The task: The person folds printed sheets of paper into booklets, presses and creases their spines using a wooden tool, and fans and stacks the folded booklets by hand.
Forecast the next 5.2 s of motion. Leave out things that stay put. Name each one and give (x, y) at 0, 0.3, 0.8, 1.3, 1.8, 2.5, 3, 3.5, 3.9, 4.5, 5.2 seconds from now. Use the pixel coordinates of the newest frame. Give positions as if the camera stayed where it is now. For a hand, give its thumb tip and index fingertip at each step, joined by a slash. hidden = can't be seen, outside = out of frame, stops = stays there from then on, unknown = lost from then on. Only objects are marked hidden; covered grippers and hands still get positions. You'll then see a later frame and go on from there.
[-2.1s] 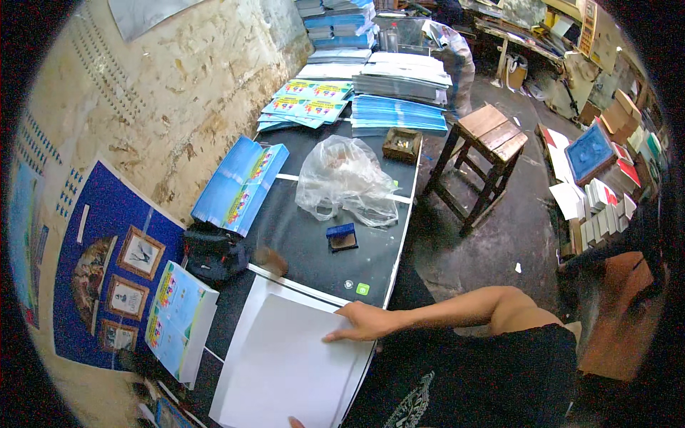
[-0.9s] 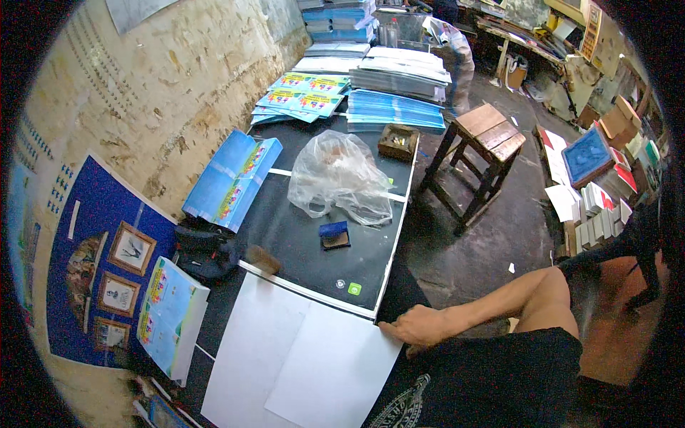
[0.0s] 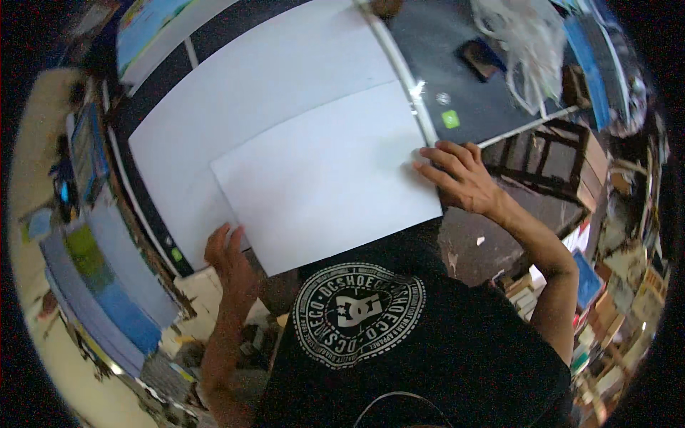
bunch of printed booklet cover sheets: (326, 174) (331, 183) (330, 180) (325, 179) (327, 179) (321, 178) (321, 181) (330, 164) (318, 135) (301, 136) (302, 131)
left hand: (269, 253)/(237, 227) (276, 245)/(251, 213) (256, 231)/(250, 211) (253, 234)/(241, 222) (251, 237)/(237, 225) (244, 234)/(235, 224) (249, 232)/(237, 230) (259, 213)/(243, 213) (269, 197)/(262, 199) (214, 175)/(200, 177) (292, 353)/(163, 272)
right hand: (441, 186)/(418, 166) (438, 171)/(418, 150) (433, 162)/(421, 142) (423, 159)/(406, 138) (422, 158)/(403, 126) (418, 162)/(406, 105) (408, 156)/(405, 107) (422, 214)/(441, 131) (249, 171)/(254, 103) (258, 161)/(253, 106) (265, 141)/(255, 94)

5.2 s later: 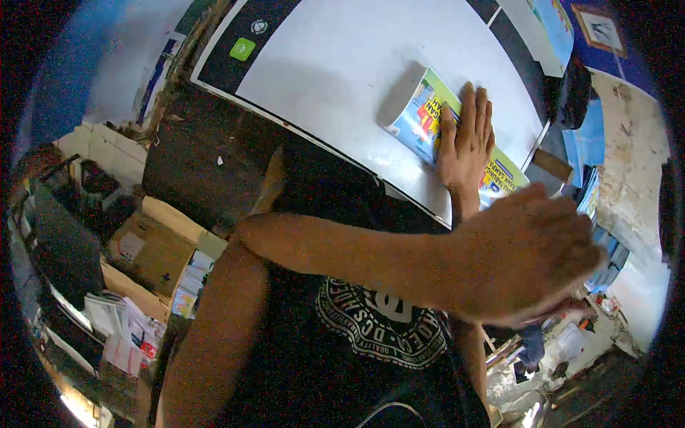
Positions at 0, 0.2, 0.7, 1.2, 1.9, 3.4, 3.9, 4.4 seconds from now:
bunch of printed booklet cover sheets: (466, 144) (464, 141) (467, 147) (472, 151) (465, 157) (457, 152) (458, 157) (461, 160)
left hand: (554, 317)/(597, 263) (560, 233)/(591, 163) (507, 123)/(505, 80) (449, 110)/(468, 84) (480, 145)/(501, 127) (474, 138)/(483, 111) (480, 139)/(479, 114) (475, 141)/(477, 116)
right hand: (441, 111)/(471, 85) (446, 115)/(476, 88) (444, 123)/(477, 92) (471, 140)/(504, 117) (472, 148)/(491, 125) (492, 220)/(545, 164) (497, 258)/(563, 190) (459, 136)/(506, 119)

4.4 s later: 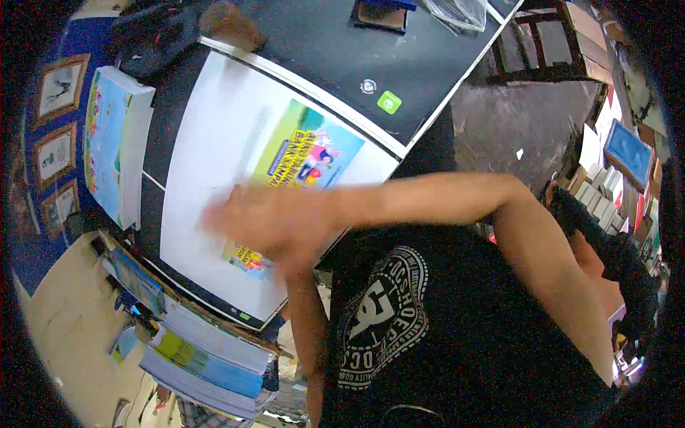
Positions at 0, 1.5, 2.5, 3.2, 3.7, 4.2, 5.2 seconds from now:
bunch of printed booklet cover sheets: (289, 187) (277, 195) (278, 203) (277, 204) (282, 197) (270, 213) (285, 206)
brown cylindrical wooden tool: (232, 28) (350, 200) (340, 217) (327, 222) (326, 213) (334, 219) (353, 303)
left hand: (257, 195)/(235, 192) (242, 204)/(228, 202) (252, 194)/(230, 191) (272, 185)/(235, 180) (270, 212)/(234, 182) (263, 222)/(235, 197) (274, 212)/(247, 181)
right hand: (246, 262)/(213, 200) (329, 250)/(344, 224) (331, 256)/(329, 236) (311, 271)/(310, 239) (303, 268)/(308, 239) (298, 256)/(320, 235) (299, 328)/(309, 307)

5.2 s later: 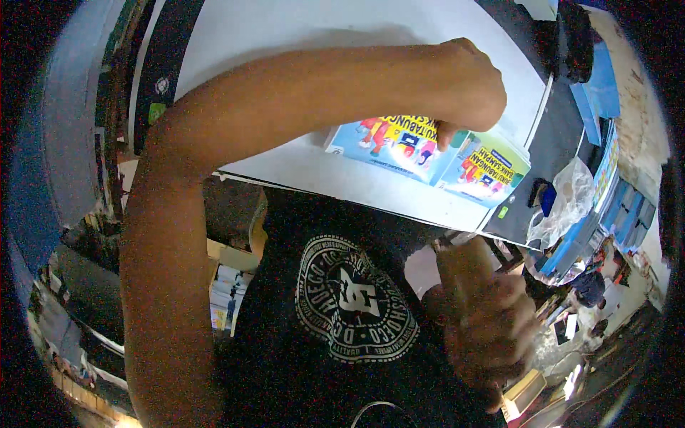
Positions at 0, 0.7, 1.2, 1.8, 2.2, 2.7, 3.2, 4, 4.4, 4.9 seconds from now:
bunch of printed booklet cover sheets: (447, 155) (456, 161) (451, 157) (454, 161) (448, 151) (445, 137) (456, 141) (450, 142) (443, 141) (446, 130)
brown cylindrical wooden tool: (473, 294) (380, 203) (351, 203) (400, 239) (443, 230) (500, 251) (496, 199) (487, 222) (492, 234) (510, 224)
left hand: (435, 140)/(459, 105) (447, 140)/(463, 112) (446, 132)/(459, 113) (447, 148)/(469, 117) (435, 140)/(455, 107) (430, 140)/(452, 89) (411, 142)/(441, 86) (406, 130)/(430, 81) (400, 135)/(420, 83) (393, 124)/(419, 76)
right hand: (450, 283)/(446, 266) (379, 297)/(372, 230) (350, 288)/(329, 214) (367, 325)/(367, 257) (458, 317)/(449, 262) (483, 228)/(467, 228) (509, 189)/(492, 196) (480, 222)/(470, 218) (497, 240)/(478, 224) (520, 233)/(499, 220)

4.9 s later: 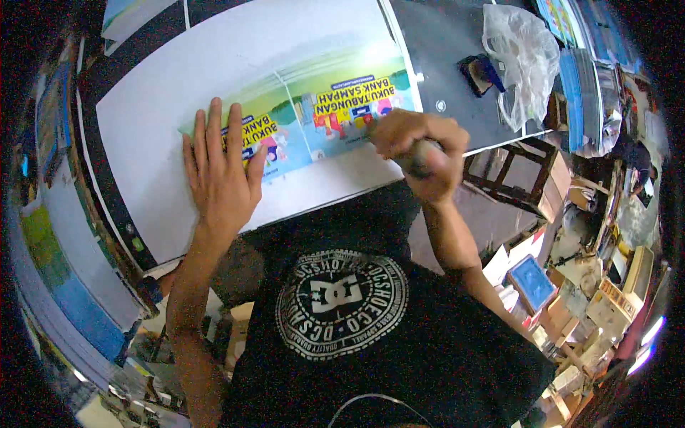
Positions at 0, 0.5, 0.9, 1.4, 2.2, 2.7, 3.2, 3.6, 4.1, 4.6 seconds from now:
bunch of printed booklet cover sheets: (298, 116) (299, 114) (300, 113) (302, 113) (306, 109) (294, 111) (306, 101) (300, 108) stops
brown cylindrical wooden tool: (405, 148) (449, 150) (455, 137) (438, 122) (316, 230) (260, 204) (229, 223) (255, 244) (457, 33) outside
left hand: (259, 148)/(237, 106) (257, 145)/(237, 102) (262, 145)/(238, 104) (249, 130)/(232, 75) (241, 132)/(231, 90) (232, 138)/(223, 98) (238, 130)/(236, 81) (230, 130)/(226, 93) (237, 126)/(232, 78) (259, 92)/(246, 82)
right hand: (417, 149)/(396, 152) (498, 178)/(451, 157) (494, 147)/(457, 132) (475, 100)/(451, 105) (299, 280)/(292, 229) (230, 244)/(240, 215) (215, 276)/(212, 246) (228, 281)/(231, 254) (492, 20)/(456, 15) (462, 19)/(475, 18)

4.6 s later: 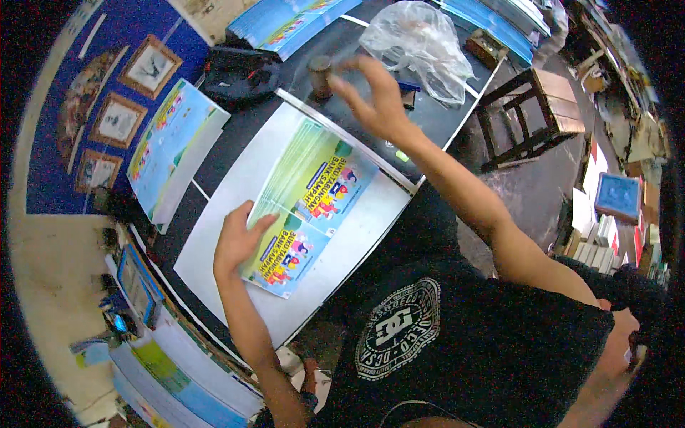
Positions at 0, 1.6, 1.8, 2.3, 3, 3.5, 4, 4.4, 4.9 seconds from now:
bunch of printed booklet cover sheets: (300, 212) (292, 211) (300, 226) (312, 244) (303, 249) (305, 255) (300, 252) stops
left hand: (273, 217)/(263, 215) (260, 217)/(268, 209) (272, 236)/(283, 224) (286, 261)/(299, 246) (271, 265)/(286, 249) (256, 283)/(268, 270) (266, 271)/(277, 256) (261, 275)/(270, 259) (265, 271)/(271, 257)
right hand: (332, 87)/(342, 72) (321, 179)/(327, 164) (320, 215)/(328, 201) (335, 232)/(343, 240) (322, 229)/(329, 225) (335, 207)/(335, 189) (318, 241)/(317, 221) (316, 236)/(311, 218) (322, 225)/(317, 204)

